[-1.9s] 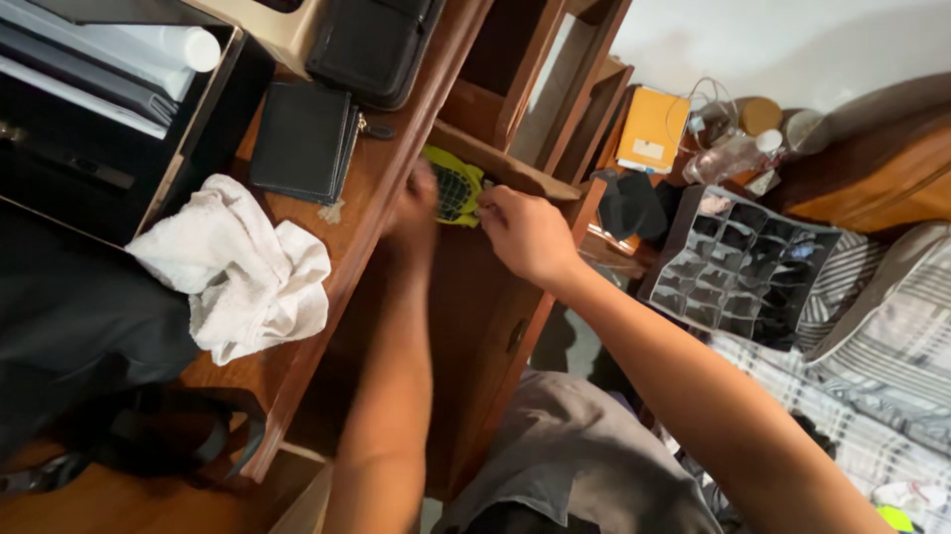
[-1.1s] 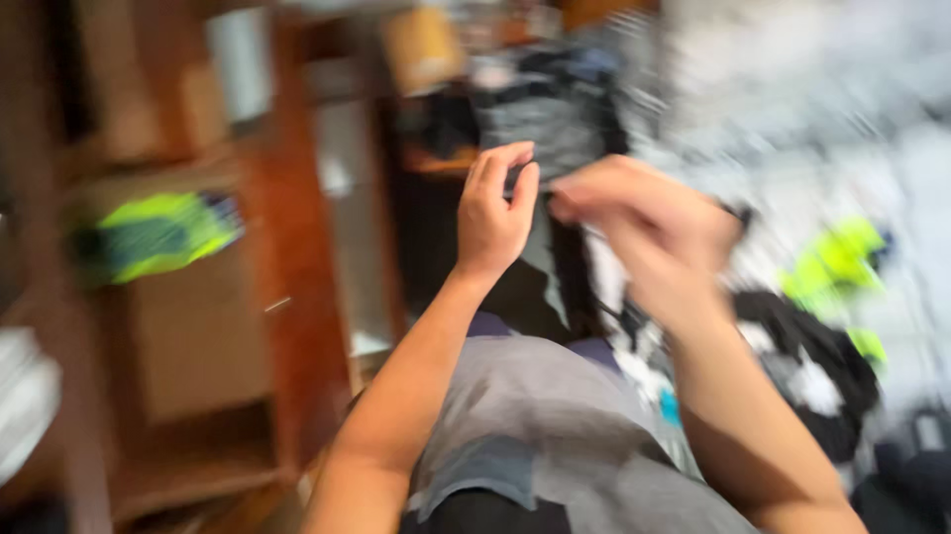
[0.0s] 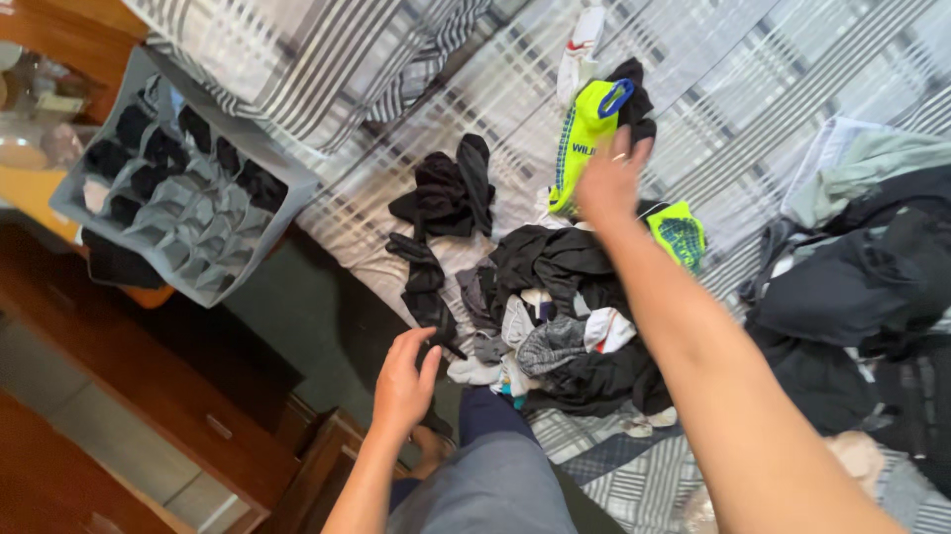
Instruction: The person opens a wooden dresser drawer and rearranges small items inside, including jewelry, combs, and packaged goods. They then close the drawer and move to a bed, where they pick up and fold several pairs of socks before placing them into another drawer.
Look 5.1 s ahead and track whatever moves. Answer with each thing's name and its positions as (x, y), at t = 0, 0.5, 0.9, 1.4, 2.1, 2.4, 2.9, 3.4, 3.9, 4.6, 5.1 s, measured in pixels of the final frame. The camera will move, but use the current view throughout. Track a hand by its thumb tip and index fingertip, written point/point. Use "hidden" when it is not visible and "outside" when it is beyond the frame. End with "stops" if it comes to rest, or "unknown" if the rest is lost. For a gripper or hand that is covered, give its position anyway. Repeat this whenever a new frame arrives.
neon yellow grip sock: (606, 166) (349, 391) outside outside outside outside outside stops
neon yellow grip sock: (584, 136) (584, 136) (584, 136) (584, 136) (584, 136) (584, 136) (584, 136) (584, 136) (583, 143) (292, 425) outside
left hand: (435, 351)/(428, 332) (243, 394)/(243, 348) outside outside outside outside outside (366, 344)/(371, 325) (423, 323)/(421, 309) (226, 389)/(222, 362) outside
right hand: (581, 182)/(590, 171) (351, 377)/(322, 382) outside outside outside outside (95, 389)/(99, 380) (578, 235)/(581, 228) (563, 229)/(568, 203) (307, 420)/(275, 372) outside

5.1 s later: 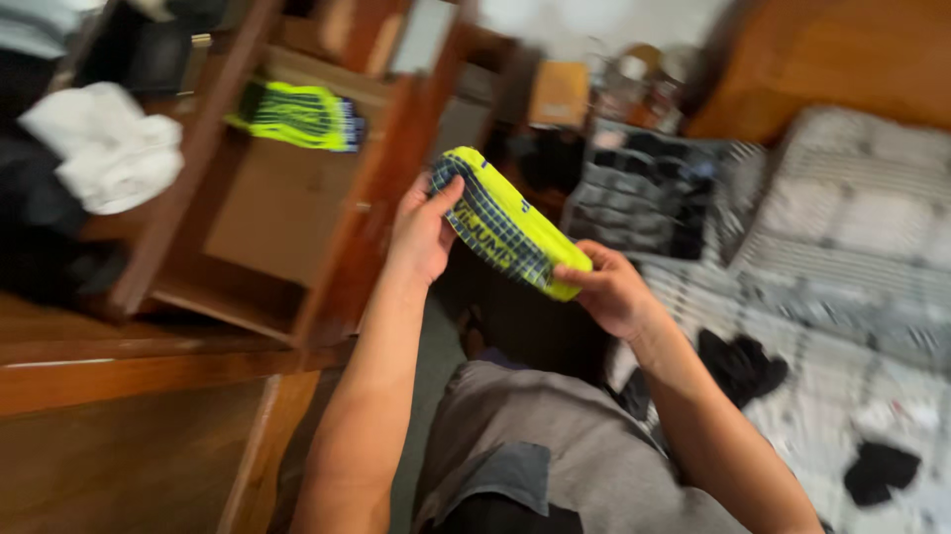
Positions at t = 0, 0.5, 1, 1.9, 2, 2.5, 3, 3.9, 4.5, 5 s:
neon yellow grip sock: (510, 223) (313, 130) (326, 123) (306, 111) (306, 111) (306, 111) (306, 111) (306, 111) (306, 111) hidden
neon yellow grip sock: outside outside outside outside outside outside outside (693, 305) (308, 128) (314, 111)
left hand: (460, 183)/(461, 170) (289, 134)/(275, 127) (304, 117)/(292, 116) (705, 318)/(707, 315) (747, 379)/(743, 376) (765, 453)/(753, 447) (779, 461)/(764, 450) (618, 279)/(616, 264) (268, 138)/(272, 128) (309, 116)/(289, 115)
right hand: (558, 267)/(555, 252) (338, 128)/(333, 114) (337, 113)/(334, 100) (771, 406)/(767, 403) (798, 466)/(793, 463) outside outside (756, 307)/(752, 290) (353, 127)/(345, 121) (329, 114)/(324, 104)

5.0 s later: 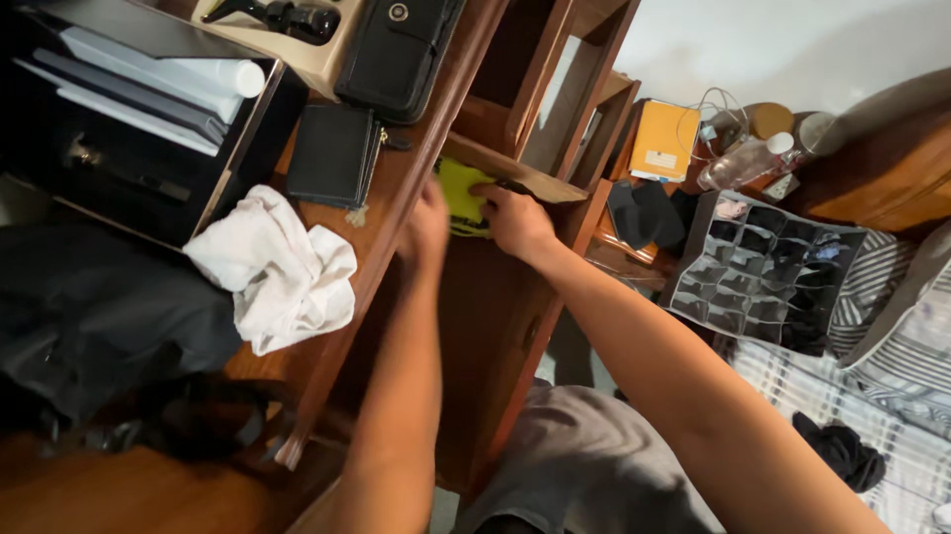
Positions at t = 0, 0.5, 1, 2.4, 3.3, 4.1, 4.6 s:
light gray sock with black patch: hidden hidden hidden outside outside (892, 430) (892, 430)
left hand: (438, 186)/(410, 179) (558, 210)/(518, 167) outside/(915, 496) outside outside outside/(673, 531) outside
right hand: (484, 205)/(475, 189) (671, 232)/(661, 214) outside outside outside outside outside

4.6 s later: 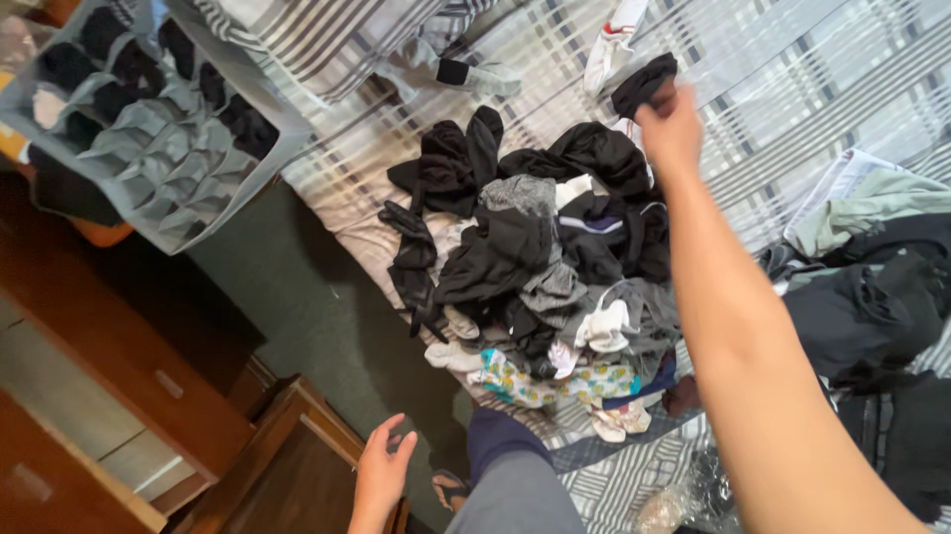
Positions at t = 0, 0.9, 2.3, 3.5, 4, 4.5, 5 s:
white sock with red logo: (614, 44) (505, 260) (427, 58) stops
long black sock: hidden hidden (568, 368) (357, 123) stops
thin black sock: (409, 234) (409, 234) (409, 234) (409, 234) (479, 188) (556, 44) (556, 44)
thin black sock: (416, 294) (416, 294) (416, 294) (416, 294) (416, 294) (416, 294) (439, 269)
left hand: (413, 438)/(402, 418) (480, 300)/(472, 260) outside/(402, 521) (268, 271)/(254, 254) (282, 306)/(278, 291) (335, 325)/(328, 307) (391, 340)/(379, 318)
right hand: (637, 118)/(659, 105) (546, 280)/(536, 275) (672, 429)/(697, 403) (434, 195)/(435, 185) (461, 203)/(462, 190) (490, 170)/(482, 148) (439, 260)/(438, 249)

